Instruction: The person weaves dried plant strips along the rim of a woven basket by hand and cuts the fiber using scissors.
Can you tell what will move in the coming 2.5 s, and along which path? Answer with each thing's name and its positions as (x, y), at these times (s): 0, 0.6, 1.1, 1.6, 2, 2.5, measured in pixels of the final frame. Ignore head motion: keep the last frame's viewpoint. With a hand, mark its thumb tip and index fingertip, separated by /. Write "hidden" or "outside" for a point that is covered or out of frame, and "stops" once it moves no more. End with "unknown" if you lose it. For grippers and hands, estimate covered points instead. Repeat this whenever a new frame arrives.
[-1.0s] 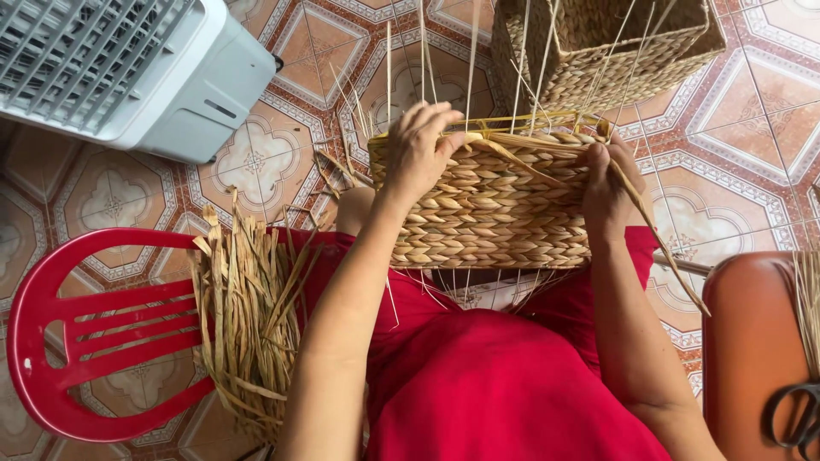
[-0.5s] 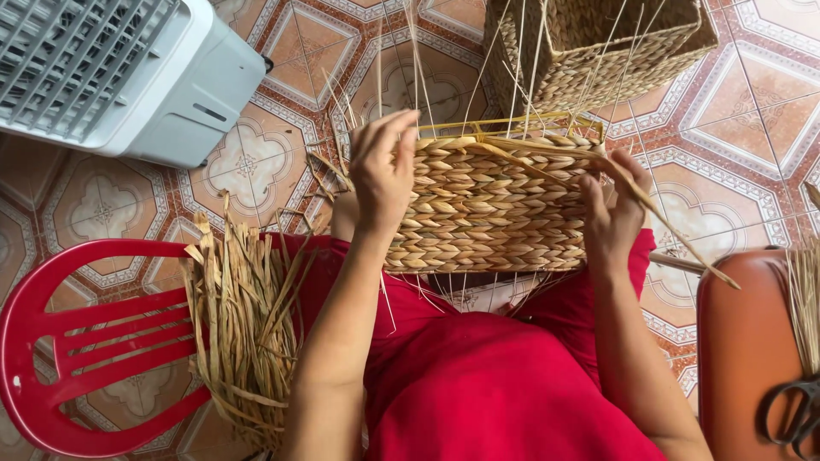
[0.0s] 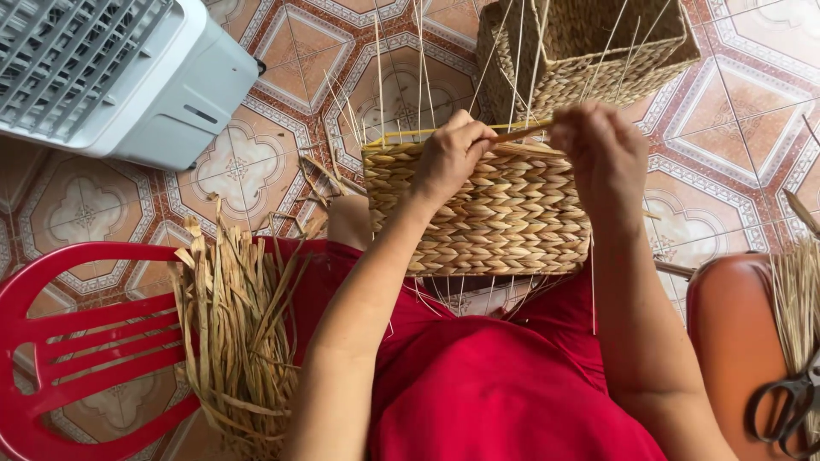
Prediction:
long dried plant strip: (551, 154) (526, 131) (557, 130) (576, 97) (591, 149) (563, 130)
short dried plant strip: (528, 129) (538, 147) (546, 162) stops
left hand: (496, 144)/(493, 140) (506, 130)/(500, 134) (514, 125)/(516, 121) (525, 128)/(518, 132) (516, 140)/(518, 132) (529, 137)/(533, 134)
right hand: (592, 115)/(575, 113) (519, 146)/(524, 120) (579, 134)/(598, 140) (538, 138)/(540, 129) (544, 101)/(546, 103) (574, 145)/(577, 126)

